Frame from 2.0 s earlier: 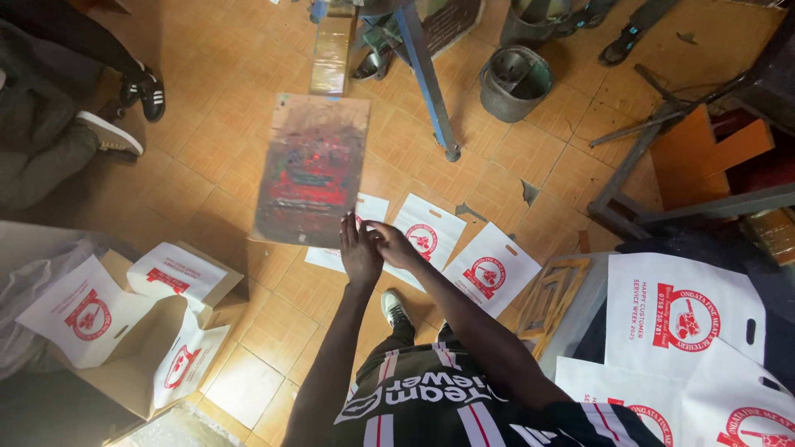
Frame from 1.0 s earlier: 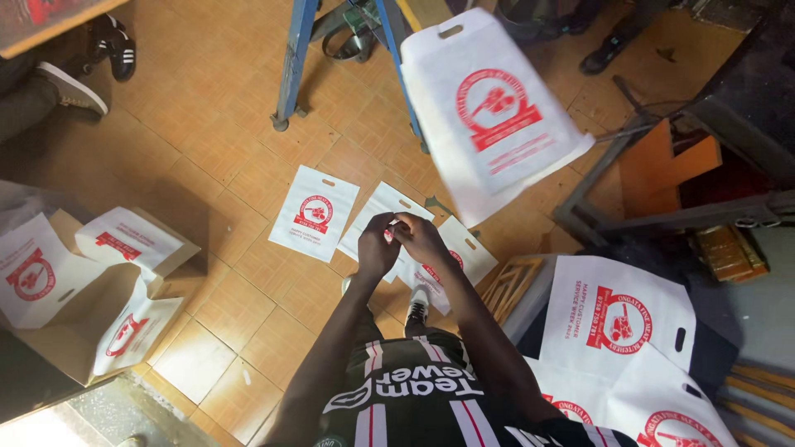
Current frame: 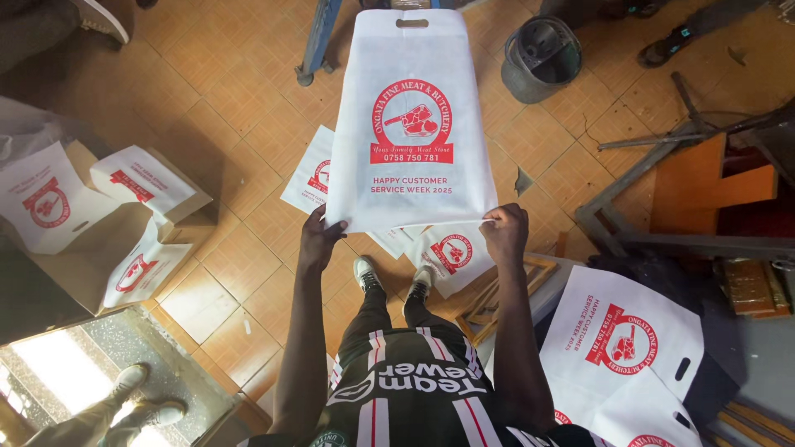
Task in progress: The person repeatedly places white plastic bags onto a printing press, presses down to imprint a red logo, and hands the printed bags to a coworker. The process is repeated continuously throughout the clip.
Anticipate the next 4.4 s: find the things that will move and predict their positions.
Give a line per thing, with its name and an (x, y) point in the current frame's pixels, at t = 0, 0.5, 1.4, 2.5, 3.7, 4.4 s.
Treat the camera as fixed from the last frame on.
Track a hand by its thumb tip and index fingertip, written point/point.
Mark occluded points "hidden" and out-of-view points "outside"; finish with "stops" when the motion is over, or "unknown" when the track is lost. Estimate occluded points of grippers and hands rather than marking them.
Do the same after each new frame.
white bag with red logo: (411, 122) (405, 157) (408, 205) (298, 327) outside outside
left hand: (346, 221)/(332, 203) (349, 255)/(345, 234) (337, 222)/(330, 216) (243, 342)/(240, 333) outside (68, 389)/(64, 390)
right hand: (487, 225)/(487, 221) (484, 251)/(487, 233) (483, 197)/(474, 195) (389, 281)/(385, 273) outside (103, 351)/(95, 347)

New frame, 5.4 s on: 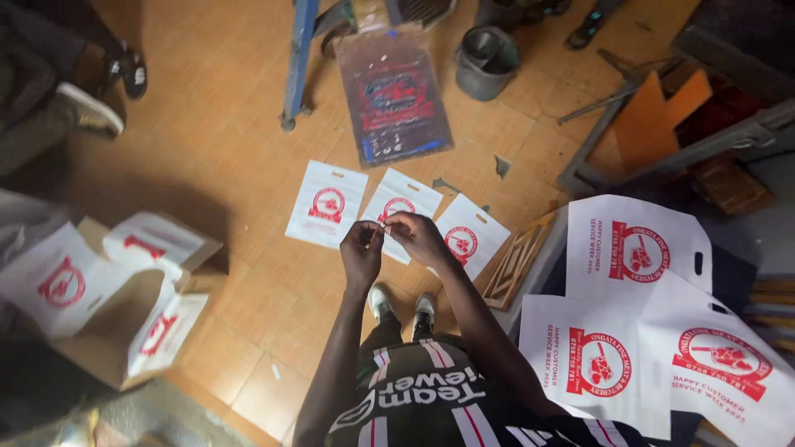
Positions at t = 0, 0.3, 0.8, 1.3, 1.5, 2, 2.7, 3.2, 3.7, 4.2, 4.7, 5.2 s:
white bag with red logo: hidden hidden hidden outside outside outside (417, 73) (415, 104) (414, 144) (421, 157) (420, 171) (363, 213)
ink-stained press platen with blue tape: (393, 96) (393, 96) (343, 96) outside outside outside hidden hidden hidden hidden hidden hidden
left hand: (381, 229)/(378, 229) (380, 213)/(377, 211) (394, 193)/(385, 168) (421, 176)/(423, 168) (431, 172)/(432, 166) (424, 171)/(421, 163) (373, 188)/(355, 181) (367, 205)/(357, 206) (365, 212)/(359, 205) (367, 204)/(362, 199) (363, 223)/(361, 222) (302, 281)/(293, 273)
right hand: (388, 230)/(383, 223) (395, 212)/(390, 206) (402, 189)/(398, 183) (427, 166)/(422, 162) (437, 167)/(432, 162) (450, 160)/(443, 156) (472, 158)/(475, 154) (483, 168)/(482, 166) (476, 180)/(474, 177) (475, 172)/(472, 163) (480, 201)/(474, 189) (423, 180)/(416, 173)

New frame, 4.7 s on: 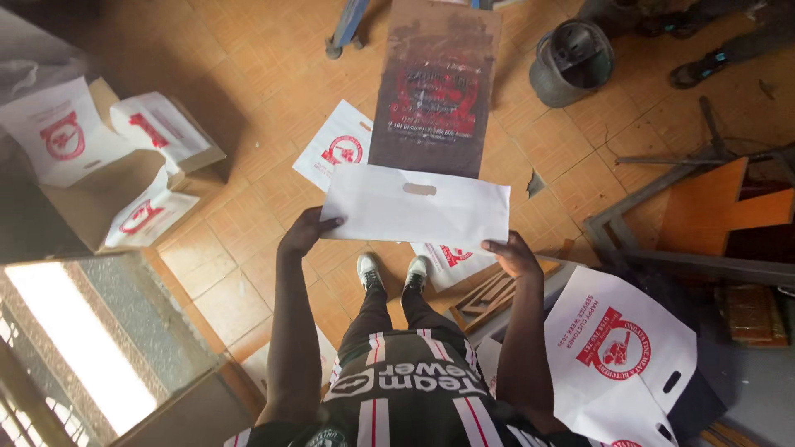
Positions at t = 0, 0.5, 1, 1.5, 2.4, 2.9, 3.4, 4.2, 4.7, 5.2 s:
white bag with red logo: (416, 207) (327, 244) (150, 309) outside outside outside hidden hidden hidden hidden
white bag with red logo: hidden hidden hidden hidden hidden hidden hidden (647, 101) (647, 101) (446, 88)
left hand: (346, 222)/(345, 217) (257, 264)/(251, 251) (114, 347)/(85, 357) outside outside (4, 416)/outside (146, 247)/(144, 246) (378, 196)/(377, 196) (405, 192)/(401, 175) (360, 175)/(349, 168)
right hand: (477, 244)/(478, 228) (418, 214)/(414, 202) (217, 217)/(216, 164) (34, 312)/(24, 310) outside outside (188, 224)/(180, 220) (412, 199)/(408, 193) (433, 203)/(430, 196) (504, 182)/(520, 177)

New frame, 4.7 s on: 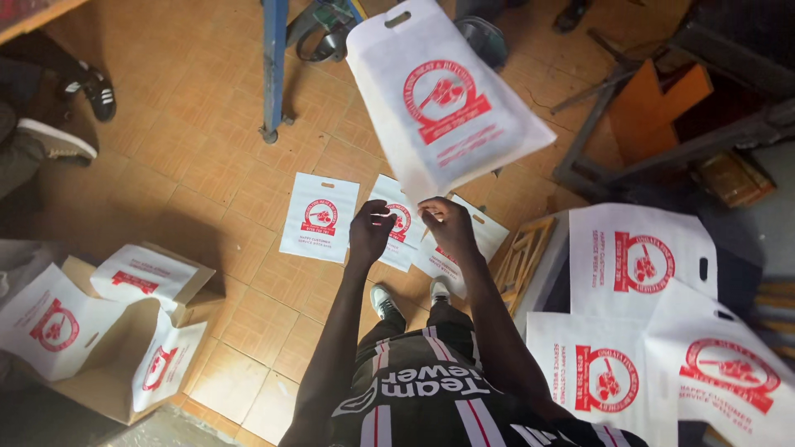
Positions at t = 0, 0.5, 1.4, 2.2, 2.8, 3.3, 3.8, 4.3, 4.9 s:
white bag with red logo: (443, 102) (385, 119) (394, 148) (410, 203) (402, 184) (413, 196) (309, 277) outside outside
left hand: (395, 217)/(385, 205) (348, 223)/(335, 223) (348, 221)/(331, 212) (358, 234)/(352, 225) (357, 222)/(348, 217) (353, 250)/(345, 242) (256, 349)/(204, 352) outside outside
right hand: (423, 213)/(417, 209) (471, 170)/(481, 160) (463, 185)/(465, 180) (471, 206)/(472, 197) (472, 195)/(474, 192) (482, 202)/(481, 185) (391, 203)/(377, 178) (144, 422)/(141, 417) outside

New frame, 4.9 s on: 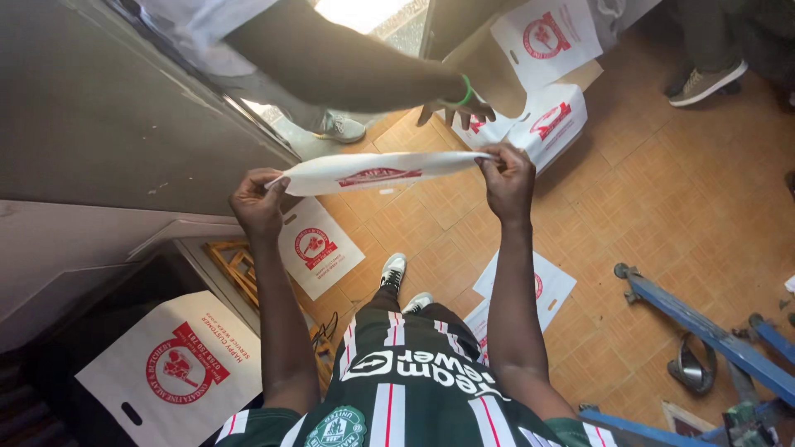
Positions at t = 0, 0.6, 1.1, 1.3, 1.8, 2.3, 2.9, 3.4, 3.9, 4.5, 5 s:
white bag with red logo: (383, 173) (406, 115) (386, 5) (386, 5) hidden hidden hidden hidden hidden hidden hidden
left hand: (292, 177)/(281, 178) (308, 174)/(298, 172) (452, 206)/(449, 201) (528, 262)/(527, 258) outside outside outside outside outside outside outside
right hand: (476, 157)/(477, 154) (493, 128)/(494, 127) (559, 231)/(562, 228) (614, 324)/(618, 324) outside outside outside outside outside outside outside

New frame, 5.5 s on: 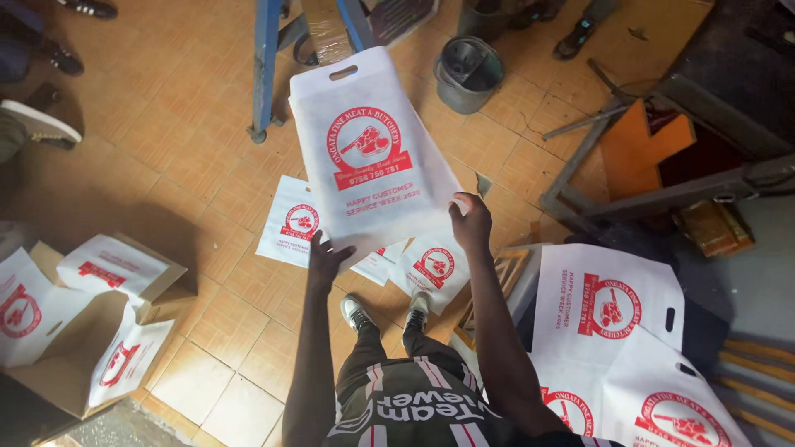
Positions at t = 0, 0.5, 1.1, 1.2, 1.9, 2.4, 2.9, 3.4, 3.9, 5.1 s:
white bag with red logo: (370, 151) (343, 177) (335, 214) (335, 218) (338, 225) (336, 240) (182, 379) outside outside hidden
left hand: (353, 249)/(316, 233) (310, 275)/(295, 254) (292, 269)/(287, 257) (288, 269)/(284, 259) (290, 249)/(282, 235) (283, 267)/(280, 258) (168, 441)/(158, 435) outside outside (202, 321)/(210, 318)
right hand: (452, 204)/(453, 196) (423, 220)/(429, 212) (408, 240)/(413, 233) (415, 233)/(418, 229) (400, 227)/(402, 214) (406, 251)/(410, 242) (249, 300)/(238, 277) outside outside (241, 287)/(230, 284)

